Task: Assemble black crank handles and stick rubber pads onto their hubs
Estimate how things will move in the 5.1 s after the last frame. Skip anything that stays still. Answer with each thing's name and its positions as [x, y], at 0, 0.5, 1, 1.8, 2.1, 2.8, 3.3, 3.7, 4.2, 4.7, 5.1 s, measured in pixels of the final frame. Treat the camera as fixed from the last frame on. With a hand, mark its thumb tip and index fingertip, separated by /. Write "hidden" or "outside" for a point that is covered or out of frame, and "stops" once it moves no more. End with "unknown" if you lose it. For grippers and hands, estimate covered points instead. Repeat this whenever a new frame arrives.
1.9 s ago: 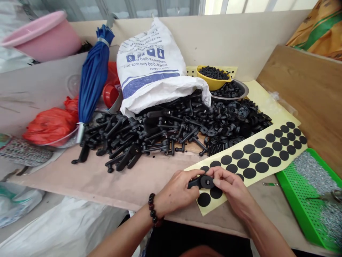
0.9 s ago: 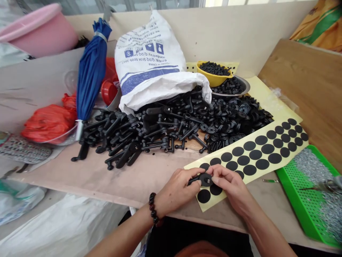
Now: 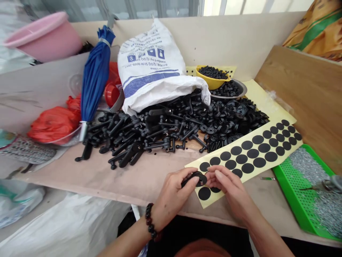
black crank handle: [194, 179] [138, 232] hidden hidden hidden hidden hidden hidden hidden hidden hidden
black crank handle: [199, 141] [199, 141] [199, 141] [199, 141] [199, 141] [202, 169] [209, 180] stops
round black rubber pad: [201, 179] [147, 231] hidden hidden hidden hidden hidden hidden hidden hidden hidden
round black rubber pad: [204, 193] [204, 193] [203, 193] [203, 197] [204, 204] [224, 172] [216, 179] stops
left hand: [197, 177]/[201, 173] [139, 230]/[150, 219] [204, 208]/[209, 200] [193, 201]/[202, 201] [202, 154]/[205, 147] [206, 175]/[207, 163] [210, 185]/[215, 175] [209, 184]/[214, 173] [211, 182]/[216, 175] [210, 184]/[216, 175] [209, 186]/[215, 174]
right hand: [214, 171]/[207, 171] [204, 199]/[196, 202] [215, 192]/[209, 195] [211, 199]/[210, 205] [215, 202]/[214, 206] [231, 170]/[235, 179] [223, 176]/[227, 182] [222, 176]/[227, 182] [221, 176]/[225, 182] [221, 176]/[224, 182] [221, 176]/[220, 179]

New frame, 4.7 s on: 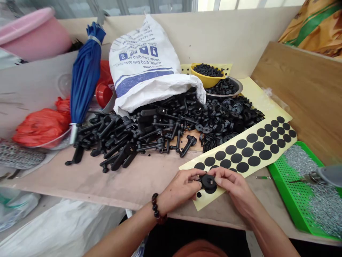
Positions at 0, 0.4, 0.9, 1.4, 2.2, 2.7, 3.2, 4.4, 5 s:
black crank handle: [203, 181] [203, 182] [203, 182] [203, 182] [203, 183] [196, 197] hidden hidden hidden
round black rubber pad: [209, 181] [210, 182] [209, 182] [210, 182] [208, 183] [197, 197] hidden hidden hidden
left hand: [204, 186]/[210, 176] [203, 187]/[210, 175] [202, 187]/[209, 174] [205, 184]/[209, 176] [208, 185]/[208, 177] [201, 201]/[200, 189] [140, 225]/[148, 211] [210, 207]/[212, 191] [193, 173]/[199, 165]
right hand: [215, 177]/[218, 184] [215, 177]/[215, 180] [215, 178]/[217, 183] [214, 178]/[217, 183] [221, 185]/[214, 183] [200, 194]/[187, 192] [220, 185]/[216, 185] [218, 187]/[216, 190] [220, 195]/[217, 199]

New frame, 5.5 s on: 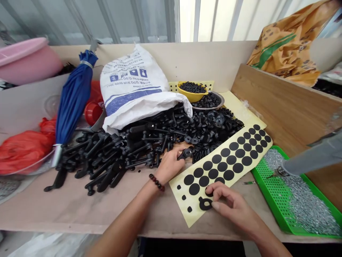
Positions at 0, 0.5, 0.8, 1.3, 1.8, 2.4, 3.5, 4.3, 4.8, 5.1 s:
black crank handle: [185, 153] [195, 194] [195, 194] [194, 196] [195, 194] [196, 193] hidden hidden hidden hidden
black crank handle: hidden hidden hidden hidden hidden hidden [168, 151] [168, 151] [168, 151] [166, 143]
round black rubber pad: [205, 204] [202, 195] [200, 194] [199, 194] [199, 194] [199, 194] hidden hidden hidden hidden
round black rubber pad: [194, 189] [194, 189] [194, 189] [194, 189] [194, 189] [194, 189] [194, 189] [192, 193] [192, 200] [192, 203]
left hand: [182, 161]/[188, 152] [195, 203]/[201, 190] [193, 205]/[203, 189] [194, 204]/[205, 191] [198, 197]/[203, 190] [199, 193]/[199, 188] unknown
right hand: [213, 202]/[218, 206] [210, 193]/[216, 198] [208, 192]/[214, 197] [207, 192]/[212, 196] [206, 191]/[210, 195] [205, 193]/[209, 196] [200, 186]/[196, 187] [200, 188]/[199, 192] [200, 200]/[200, 206] [200, 200]/[202, 204]

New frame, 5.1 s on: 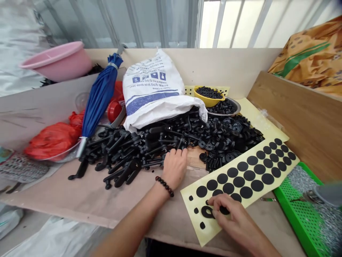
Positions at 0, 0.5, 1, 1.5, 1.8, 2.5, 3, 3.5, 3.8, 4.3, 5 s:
black crank handle: [181, 146] [201, 188] [205, 197] [205, 199] [205, 198] [204, 198] [202, 198] [203, 202] [203, 202] [200, 216] outside
round black rubber pad: [207, 212] [220, 192] [214, 199] [213, 199] [212, 199] [211, 200] [210, 199] [209, 203] [207, 201] [204, 216] hidden
left hand: [184, 160]/[187, 153] [194, 195]/[202, 185] [199, 205]/[209, 193] [198, 205]/[210, 194] [199, 203]/[209, 193] [205, 200]/[210, 193] [206, 199]/[209, 192] [209, 207]/[213, 199] [212, 205]/[212, 200] [209, 221]/[210, 212] outside
right hand: [216, 211]/[217, 215] [225, 192]/[230, 199] [220, 198]/[225, 205] [219, 199]/[224, 206] [218, 199]/[223, 205] [217, 199]/[222, 206] [216, 197]/[220, 204] [215, 204]/[219, 210] [218, 206]/[218, 210] [209, 213]/[198, 205] [211, 191]/[212, 186]

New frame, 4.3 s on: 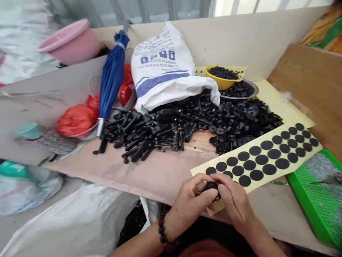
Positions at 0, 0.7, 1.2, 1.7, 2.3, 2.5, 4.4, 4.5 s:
white woven collection sack: [88, 223] [88, 223] [96, 241] outside outside outside [99, 245] [104, 241]
black crank handle: [208, 189] [117, 233] hidden hidden hidden hidden hidden hidden
left hand: [217, 193]/[217, 186] [121, 242]/[125, 237] [109, 194]/[101, 184] [59, 254]/[65, 253] [70, 215]/[72, 215] [65, 217]/[67, 214] unknown
right hand: [217, 187]/[207, 180] [218, 172]/[219, 167] [220, 171]/[221, 165] unknown

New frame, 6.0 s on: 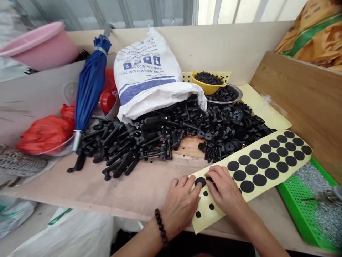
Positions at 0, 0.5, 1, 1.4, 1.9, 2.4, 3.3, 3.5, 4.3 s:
black crank handle: hidden hidden hidden hidden [174, 174] [181, 174] [192, 185] stops
round black rubber pad: [200, 182] [200, 183] [198, 183] [201, 190] [201, 187] [204, 186] [198, 185] stops
bunch of black crank handles: hidden hidden hidden [152, 141] [168, 156] stops
left hand: [197, 197]/[201, 187] [199, 197]/[202, 186] [198, 196]/[200, 190] [163, 158]/[166, 147] [174, 182]/[180, 164] [184, 179]/[187, 167] [194, 190]/[201, 179] [194, 190]/[201, 179] [197, 187]/[198, 181]
right hand: [209, 179]/[204, 180] [208, 180]/[205, 179] [204, 184]/[206, 190] [207, 187]/[209, 192] [207, 186]/[212, 191] [210, 182]/[215, 191] [204, 183]/[209, 190] stops

